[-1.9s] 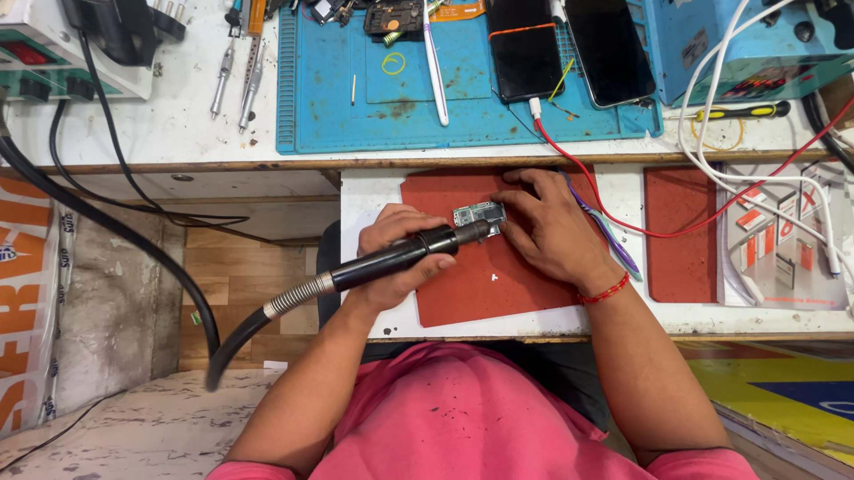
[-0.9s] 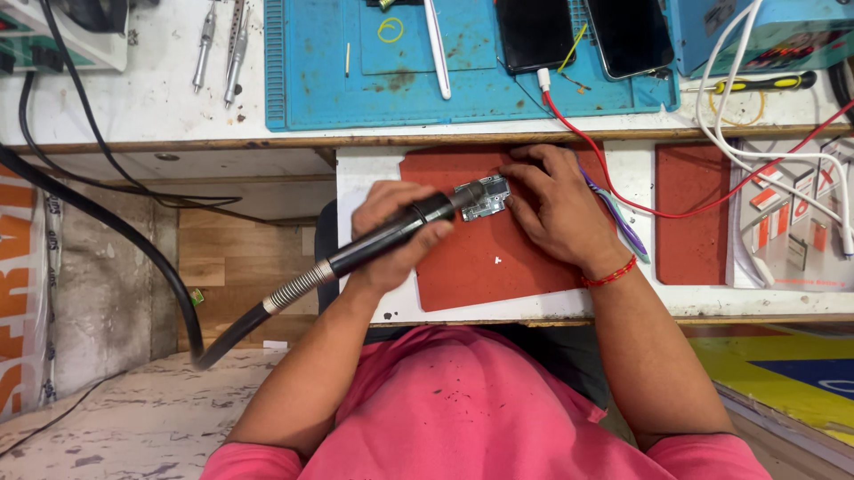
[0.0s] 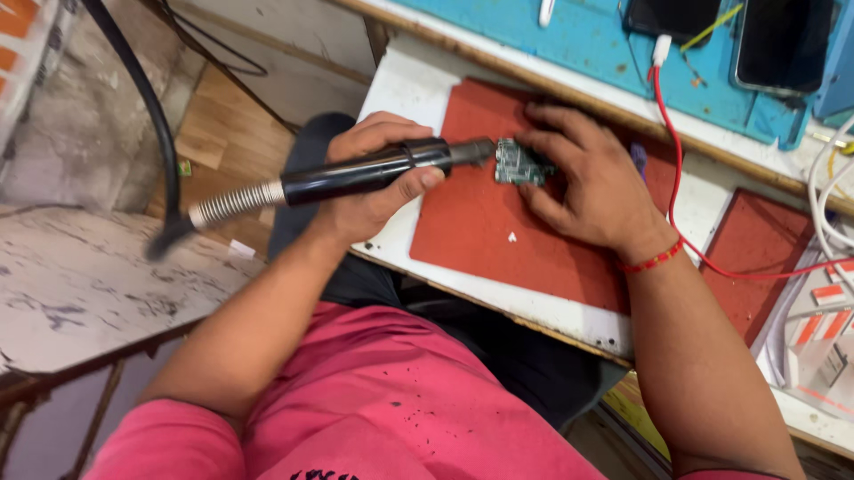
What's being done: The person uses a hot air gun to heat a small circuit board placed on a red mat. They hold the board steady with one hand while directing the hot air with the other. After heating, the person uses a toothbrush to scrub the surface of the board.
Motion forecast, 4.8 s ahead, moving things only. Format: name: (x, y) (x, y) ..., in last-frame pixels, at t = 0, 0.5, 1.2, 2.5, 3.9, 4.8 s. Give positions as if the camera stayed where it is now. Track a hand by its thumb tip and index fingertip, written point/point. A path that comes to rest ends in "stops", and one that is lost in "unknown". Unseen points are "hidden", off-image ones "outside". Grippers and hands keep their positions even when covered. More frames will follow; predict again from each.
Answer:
black hot air gun: (364, 173) (374, 160) (386, 177) (379, 176) (383, 188) (387, 196)
small green circuit board: (523, 163) (525, 158) (524, 155) (521, 150) (515, 154) (500, 168)
left hand: (442, 180)/(431, 140) (445, 173)/(443, 145) (458, 186)/(444, 144) (451, 184)/(442, 143) (451, 201)/(441, 156) (456, 204)/(438, 157)
right hand: (528, 190)/(522, 136) (526, 181)/(527, 133) (532, 181)/(527, 127) (538, 176)/(530, 122) (543, 171)/(535, 131) (532, 181)/(530, 144)

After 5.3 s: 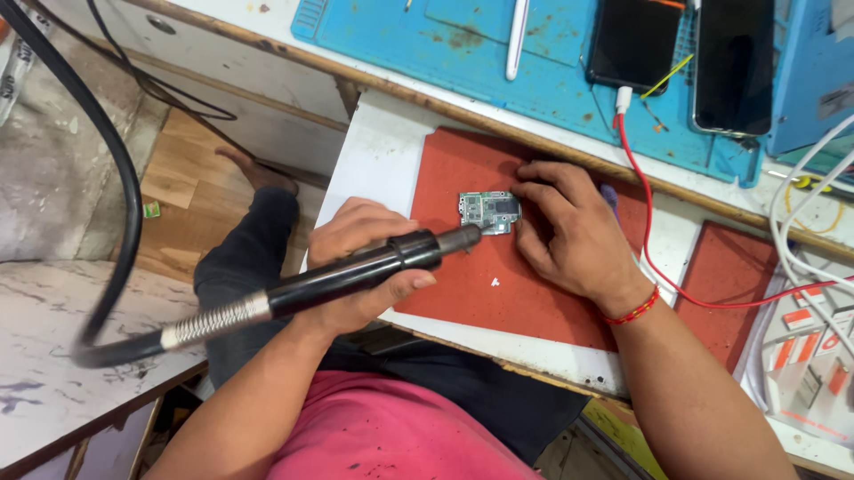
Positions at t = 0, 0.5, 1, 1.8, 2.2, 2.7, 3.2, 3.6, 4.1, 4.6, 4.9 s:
black hot air gun: (354, 273) (350, 267) (347, 250) (349, 257) (340, 246) (344, 256) (348, 268) (352, 247) (366, 253) (352, 249) (366, 263)
left hand: (427, 270)/(406, 221) (427, 258)/(409, 221) (418, 248)/(403, 218) (419, 247)/(399, 209) (418, 245)/(397, 207) (418, 248)/(398, 210) (418, 259)/(400, 218) (433, 254)/(412, 208) (441, 261)/(417, 208) (425, 244)/(399, 195) (434, 266)/(417, 214)
right hand: (524, 223)/(519, 188) (514, 239)/(505, 191) (512, 240)/(505, 192) (514, 235)/(507, 186) (511, 232)/(508, 185) (521, 223)/(512, 181) (519, 223)/(509, 182) (508, 227)/(501, 188) (507, 226)/(499, 191) (517, 219)/(521, 189) (509, 229)/(509, 181)

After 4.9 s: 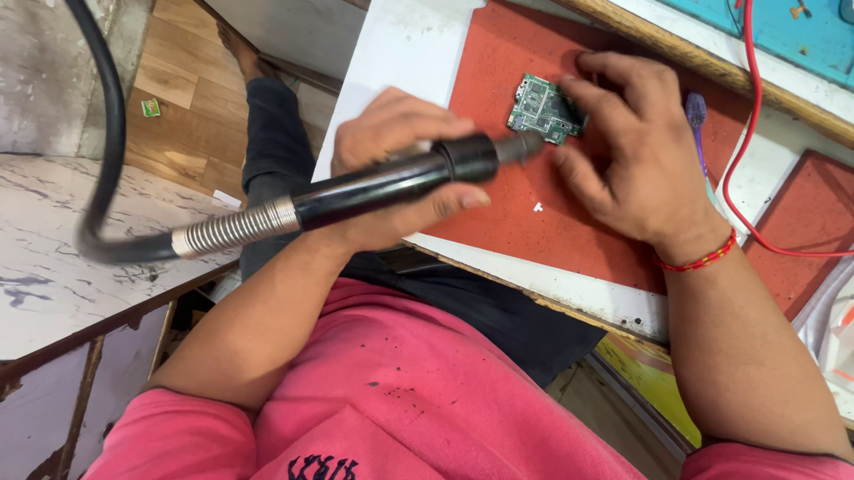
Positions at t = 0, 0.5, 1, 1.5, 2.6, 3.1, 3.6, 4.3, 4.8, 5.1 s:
black hot air gun: (395, 183) (384, 180) (389, 182) (391, 177) (385, 176) (380, 174) (378, 175) (371, 168) (360, 165) (381, 187)
small green circuit board: (547, 111) (559, 124) (552, 127) (555, 126) (553, 128) (549, 123) (549, 120) (546, 127) (541, 126) (538, 125)
left hand: (478, 191)/(460, 123) (471, 184)/(453, 124) (477, 198)/(462, 129) (480, 194)/(459, 130) (476, 186)/(455, 115) (469, 177)/(443, 113) (466, 171)/(437, 114) (468, 171)/(441, 113) (459, 169)/(431, 111) (463, 195)/(448, 135)
right hand: (564, 148)/(575, 85) (581, 152)/(569, 97) (572, 155)/(563, 95) (573, 154)/(563, 96) (572, 158)/(562, 97) (565, 156)/(568, 89) (580, 150)/(573, 86) (580, 152)/(569, 94) (571, 151)/(578, 80) (576, 146)/(575, 91)

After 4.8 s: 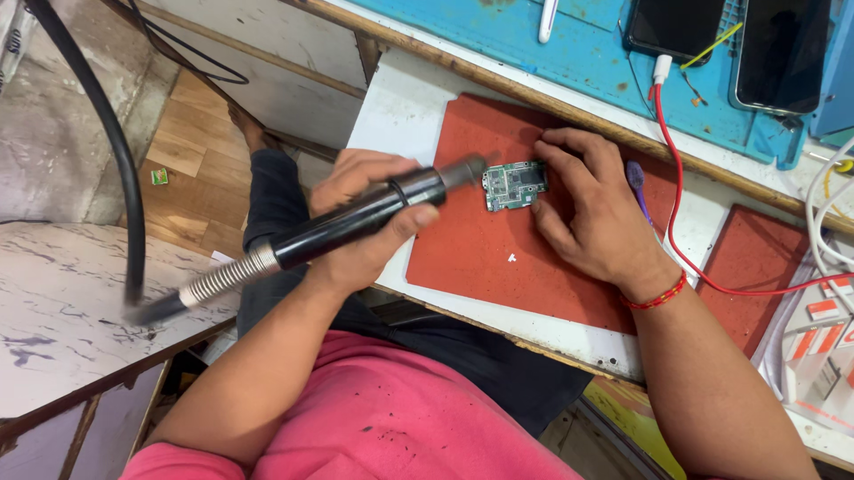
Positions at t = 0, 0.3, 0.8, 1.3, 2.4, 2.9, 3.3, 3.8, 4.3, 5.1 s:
black hot air gun: (358, 219) (375, 237) (385, 238) (382, 240) (373, 223) (376, 217) (383, 236) (380, 234) (391, 235) (369, 217)
small green circuit board: (514, 185) (511, 184) (501, 197) (499, 196) (504, 195) (505, 197) (508, 188) (512, 182) stops
left hand: (442, 222)/(418, 174) (447, 244)/(433, 193) (456, 244)/(440, 191) (455, 248)/(443, 195) (456, 242)/(438, 189) (457, 233)/(443, 193) (455, 244)/(439, 195) (455, 237)/(433, 187) (464, 248)/(448, 194) (451, 224)/(430, 178)
right hand: (540, 206)/(541, 148) (545, 202)/(540, 157) (532, 210)/(528, 167) (531, 209)/(527, 168) (533, 206)/(532, 167) (540, 206)/(534, 167) (541, 205)/(534, 160) (547, 198)/(545, 161) (536, 210)/(530, 157) (543, 208)/(532, 160)

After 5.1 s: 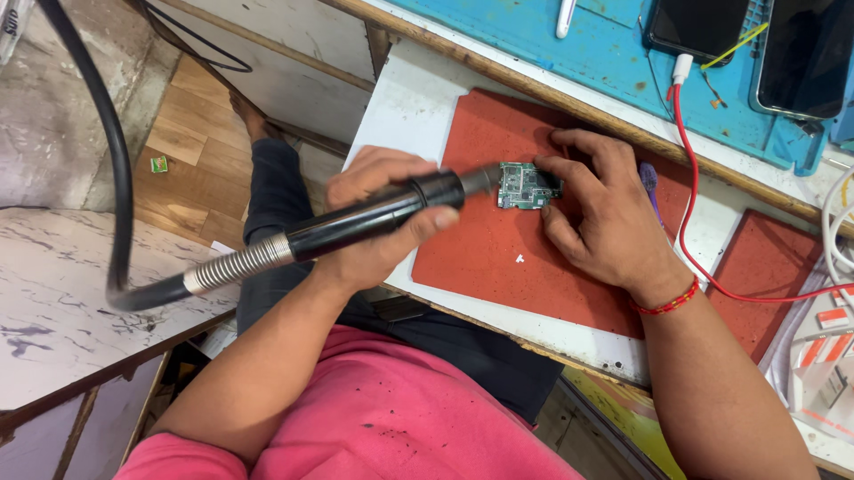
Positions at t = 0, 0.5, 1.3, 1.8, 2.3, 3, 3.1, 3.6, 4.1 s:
black hot air gun: (375, 217) (377, 225) (391, 243) (384, 232) (396, 243) (401, 240) (424, 254) (441, 176) outside
small green circuit board: (528, 185) (524, 187) (527, 192) (521, 205) (514, 206) (509, 212) stops
left hand: (460, 227)/(438, 177) (458, 233)/(437, 184) (460, 247)/(447, 200) (455, 235)/(437, 187) (465, 254)/(452, 199) (470, 256)/(455, 195) (489, 274)/(473, 211) (374, 192)/(382, 159) outside
right hand: (553, 209)/(543, 160) (552, 212)/(543, 162) (553, 218)/(542, 170) (540, 232)/(537, 176) (546, 222)/(538, 180) (536, 231)/(538, 168) (514, 253)/(531, 165) (542, 220)/(603, 159) (528, 225)/(564, 164)

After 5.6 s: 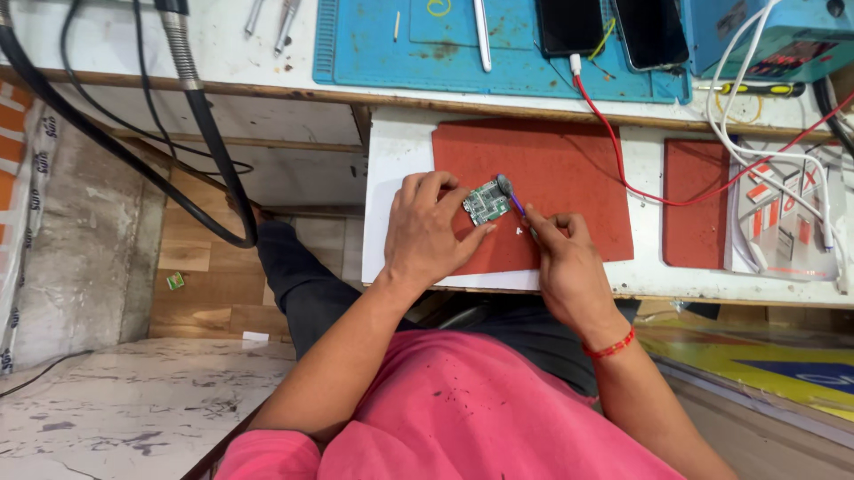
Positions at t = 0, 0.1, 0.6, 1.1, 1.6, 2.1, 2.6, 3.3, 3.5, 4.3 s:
purple toothbrush: (524, 215) (524, 212) (511, 207) (507, 227) (505, 242) (505, 233) (522, 206) (527, 203) (509, 227) (519, 224)
right hand: (544, 241)/(529, 206) (545, 242)/(525, 203) (535, 246)/(504, 203) (533, 265)/(505, 219) (540, 281)/(502, 230) (534, 267)/(496, 226) (546, 243)/(514, 205) (554, 238)/(524, 195) (540, 255)/(508, 212) (540, 259)/(508, 217)

